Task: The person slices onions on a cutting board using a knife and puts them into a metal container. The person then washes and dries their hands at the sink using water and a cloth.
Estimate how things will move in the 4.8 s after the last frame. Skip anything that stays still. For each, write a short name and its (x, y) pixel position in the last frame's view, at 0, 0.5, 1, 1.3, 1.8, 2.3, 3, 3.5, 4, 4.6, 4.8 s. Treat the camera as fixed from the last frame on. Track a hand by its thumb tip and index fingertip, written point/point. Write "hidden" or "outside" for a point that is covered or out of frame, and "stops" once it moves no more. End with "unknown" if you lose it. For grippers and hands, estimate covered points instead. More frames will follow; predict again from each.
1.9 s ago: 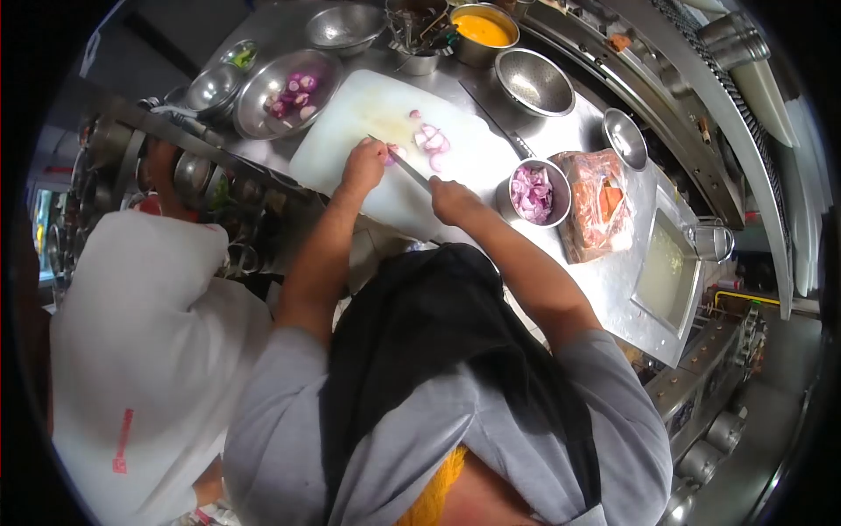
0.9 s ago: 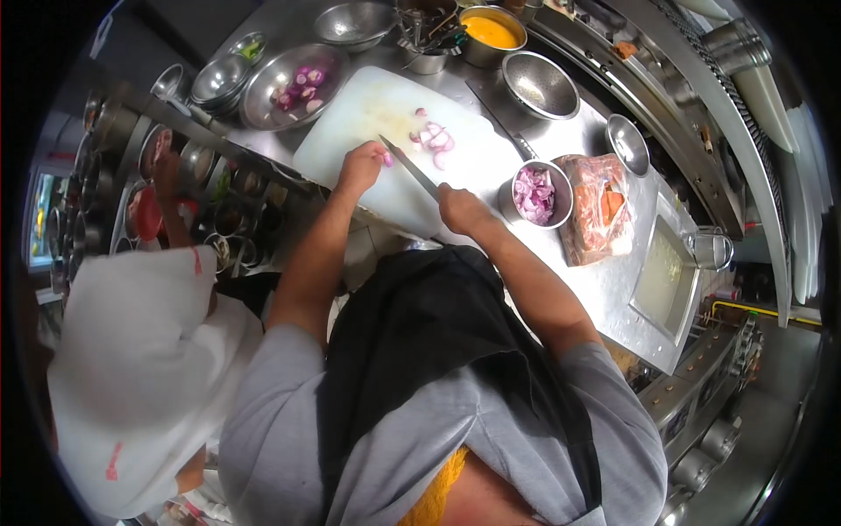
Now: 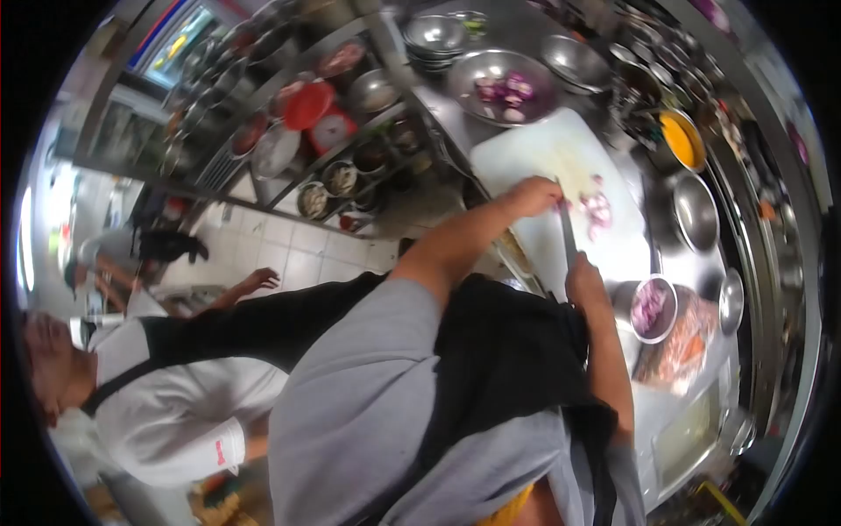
left hand: (554, 197)/(560, 197) (552, 200)/(560, 201) (554, 198)/(556, 197) (554, 195)/(555, 195) (558, 188)/(558, 187) (517, 91)/(518, 76) (547, 201)/(552, 192) (551, 201)/(557, 193) (554, 203)/(557, 200) (562, 201)/(566, 201) (561, 201)/(565, 201)
right hand: (576, 265)/(575, 255) (567, 259)/(569, 254) (579, 274)/(579, 270) (577, 275)/(580, 273) (579, 264)/(583, 262) (575, 275)/(581, 274) (580, 259)/(582, 258) (585, 268)/(585, 261) (574, 261)/(573, 259) stops

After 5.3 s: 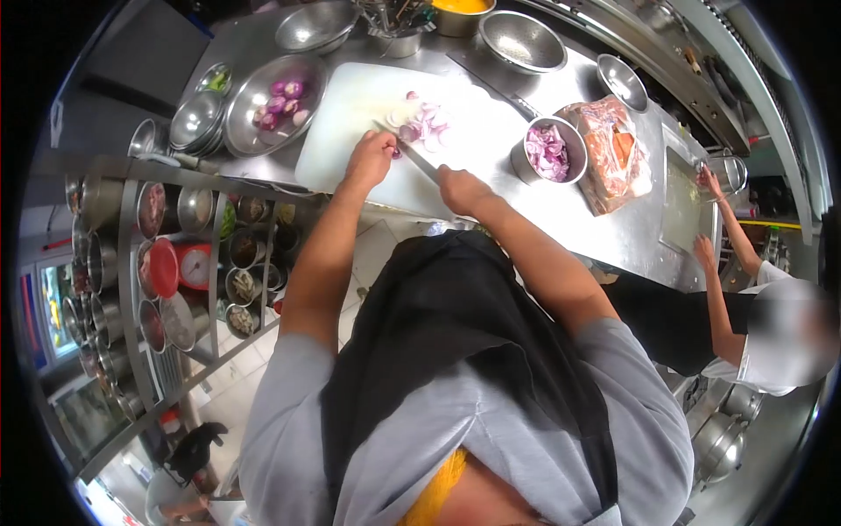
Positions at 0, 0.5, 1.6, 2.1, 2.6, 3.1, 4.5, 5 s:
yellow-handled chef's knife: (422, 163) (425, 172) (401, 179) (418, 178) (450, 162) (529, 149) (630, 268) (630, 268)
peeled red onion: (393, 150) (395, 158) (398, 153) (401, 152) hidden hidden (367, 148) (367, 148)
left hand: (391, 146)/(393, 141) (388, 154)/(384, 150) (388, 154)/(389, 150) (390, 154)/(391, 151) (434, 165)/(433, 143) (407, 148)/(401, 135) (389, 173)/(382, 152) (445, 319)/(442, 317)
right hand: (447, 181)/(445, 176) (455, 190)/(452, 185) (441, 193)/(439, 188) (441, 200)/(438, 190) (472, 192)/(483, 155) (485, 169)/(507, 140) (512, 207)/(511, 164) (544, 253)/(531, 232)

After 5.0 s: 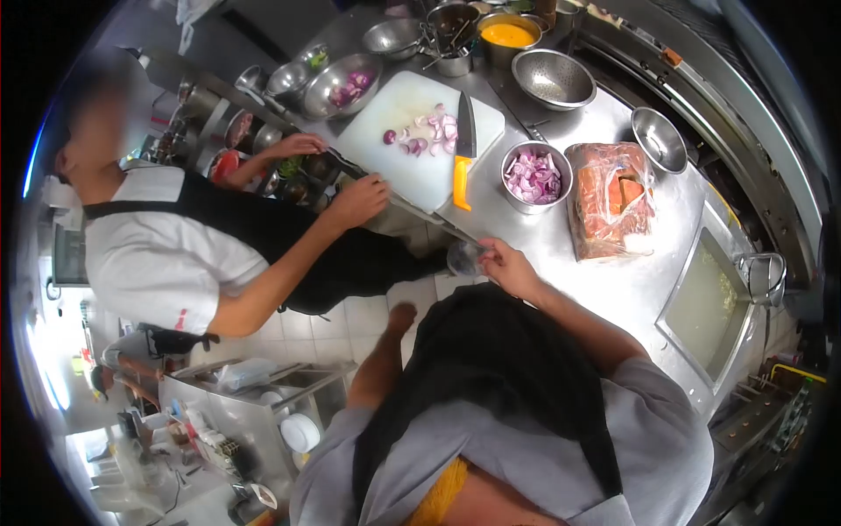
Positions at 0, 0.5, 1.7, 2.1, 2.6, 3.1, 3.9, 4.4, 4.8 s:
left hand: (412, 311)/(411, 309) (428, 392)/(431, 394) (470, 370)/(466, 367) (468, 383)/(462, 377) stops
right hand: (485, 260)/(481, 237) (494, 342)/(489, 320) unknown

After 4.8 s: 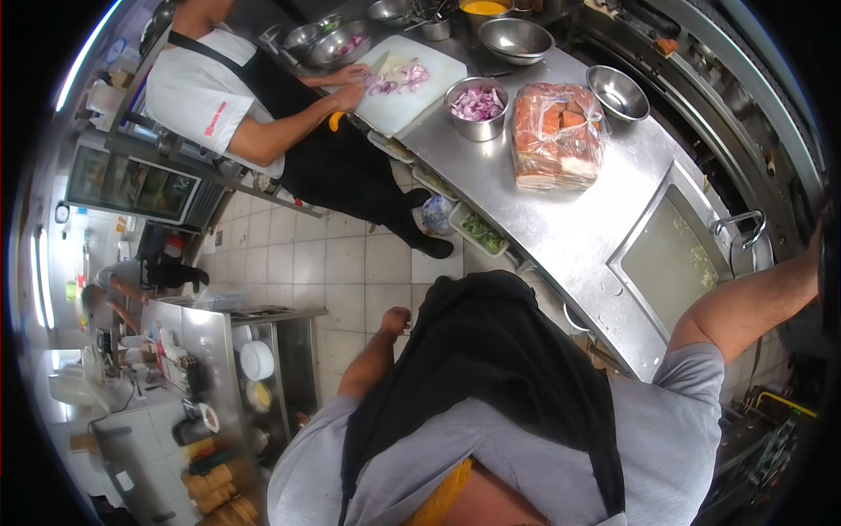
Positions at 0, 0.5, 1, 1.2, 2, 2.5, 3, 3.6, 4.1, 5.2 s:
yellow-handled chef's knife: (367, 82) (367, 82) (367, 82) (367, 82) (378, 83) (396, 89) (370, 106) (390, 92) (394, 95) (393, 87)
left hand: (409, 312)/(410, 311) (389, 308)/(391, 308) (352, 259)/(356, 259) (343, 240)/(347, 239) (337, 96)/(338, 93) (367, 76)/(374, 72) (352, 80)/(349, 82) (370, 83)/(371, 79) stops

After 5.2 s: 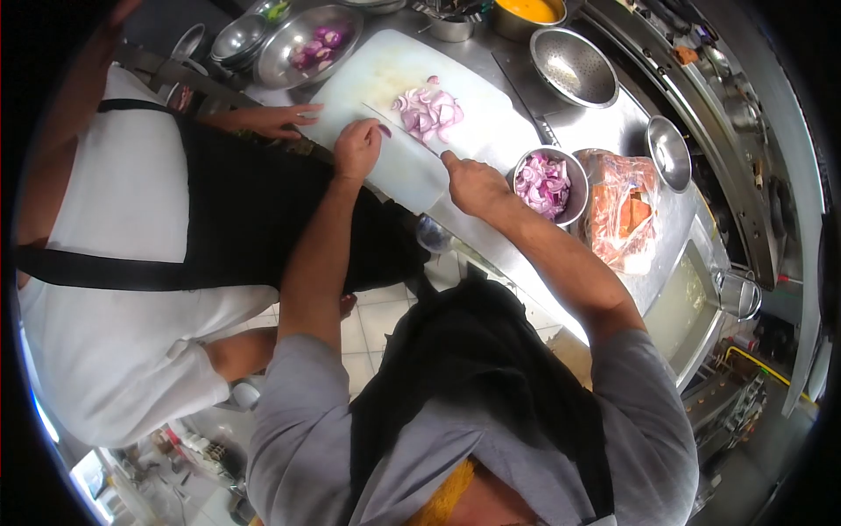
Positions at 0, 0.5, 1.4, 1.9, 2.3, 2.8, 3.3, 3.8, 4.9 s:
left hand: (376, 125)/(378, 119) (379, 125)/(382, 117) (380, 126)/(382, 124) (379, 127)/(381, 122) (378, 128)/(381, 122) (371, 126)/(372, 120) (366, 121)/(365, 118) (362, 124)/(361, 117) (379, 126)/(379, 121)

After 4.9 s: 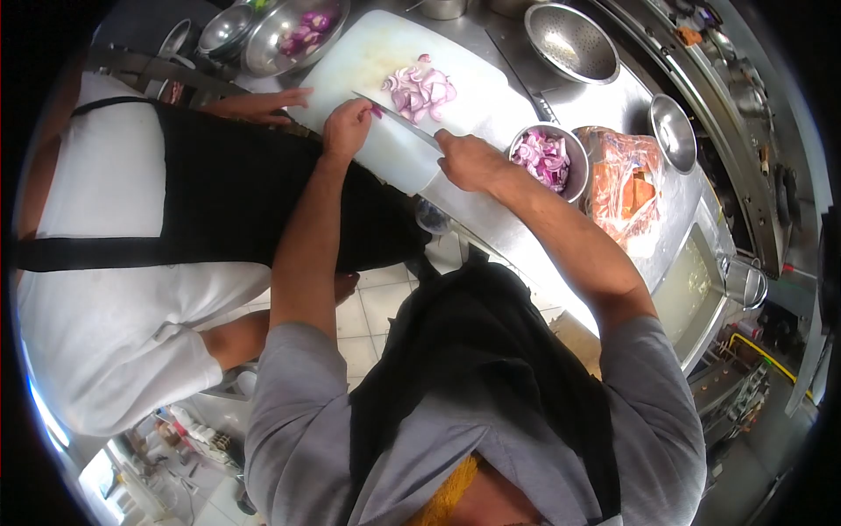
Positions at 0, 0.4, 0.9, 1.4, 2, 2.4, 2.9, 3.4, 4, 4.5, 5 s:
yellow-handled chef's knife: (417, 130) (412, 131) (409, 133) (409, 138) (410, 145) (423, 131) (423, 131) (434, 121) (423, 128) (417, 132) (427, 118)
red onion wedge: (376, 112) (376, 112) (376, 110) (372, 111) (342, 128) hidden hidden hidden hidden hidden hidden
peeled red onion: hidden hidden hidden hidden hidden hidden (316, 15) (342, 44) (374, 113) (373, 113) (381, 106)
left hand: (368, 107)/(368, 102) (368, 107)/(367, 100) (366, 107)/(366, 101) (366, 109)/(365, 106) (348, 114)/(346, 112) (310, 20)/(306, 11) (322, 19)/(316, 10) (348, 36)/(326, 44) (372, 115)/(370, 104) (370, 115)/(368, 106) (382, 103)/(380, 92)
right hand: (444, 158)/(444, 141) (440, 158)/(440, 145) (430, 161)/(434, 147) (428, 167)/(435, 154) (431, 170)/(439, 161) (443, 160)/(449, 152) (439, 167)/(447, 152) (449, 151)/(459, 143) (449, 159)/(455, 145) (445, 159)/(450, 147) (447, 143)/(458, 134)

